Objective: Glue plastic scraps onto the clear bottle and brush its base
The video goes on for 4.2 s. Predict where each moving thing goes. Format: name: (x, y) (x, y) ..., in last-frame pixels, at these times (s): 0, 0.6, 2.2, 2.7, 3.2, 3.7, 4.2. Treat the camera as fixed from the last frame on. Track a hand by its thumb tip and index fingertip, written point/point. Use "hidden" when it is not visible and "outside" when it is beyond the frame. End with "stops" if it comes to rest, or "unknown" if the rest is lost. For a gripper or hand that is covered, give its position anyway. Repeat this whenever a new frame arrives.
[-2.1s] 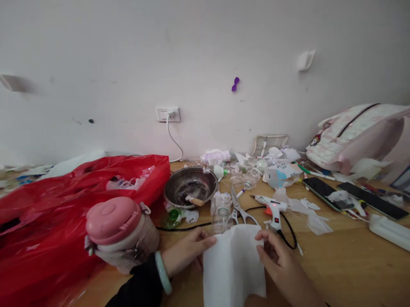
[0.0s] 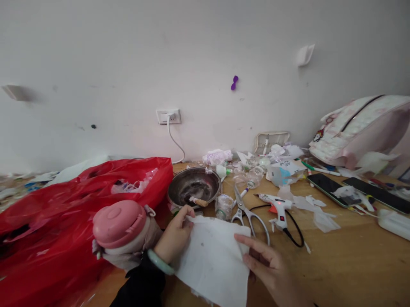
white tissue sheet: (215, 260) (230, 268) hidden (236, 264) (238, 269) (226, 269) (217, 266)
clear plastic bottle: (223, 215) (226, 220) hidden (232, 217) (235, 223) (231, 224) (218, 217)
left hand: (192, 225)/(193, 220) (206, 242)/(216, 238) (213, 221)/(224, 241) (230, 251)/(232, 237) (221, 267)/(244, 245) (229, 259)/(233, 233) (214, 238)/(230, 242)
right hand: (242, 254)/(233, 239) (255, 263)/(240, 246) unknown

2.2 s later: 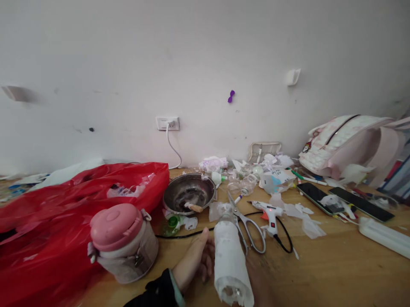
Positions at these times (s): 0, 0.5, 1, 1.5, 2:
white tissue sheet: hidden (228, 268) (230, 273) (219, 272) (209, 268)
clear plastic bottle: hidden (226, 219) (228, 224) (225, 224) (214, 217)
left hand: (207, 226)/(217, 246) (223, 254)/(225, 241) (213, 269)/(236, 248) (222, 261)/(226, 237) (208, 241)/(223, 246)

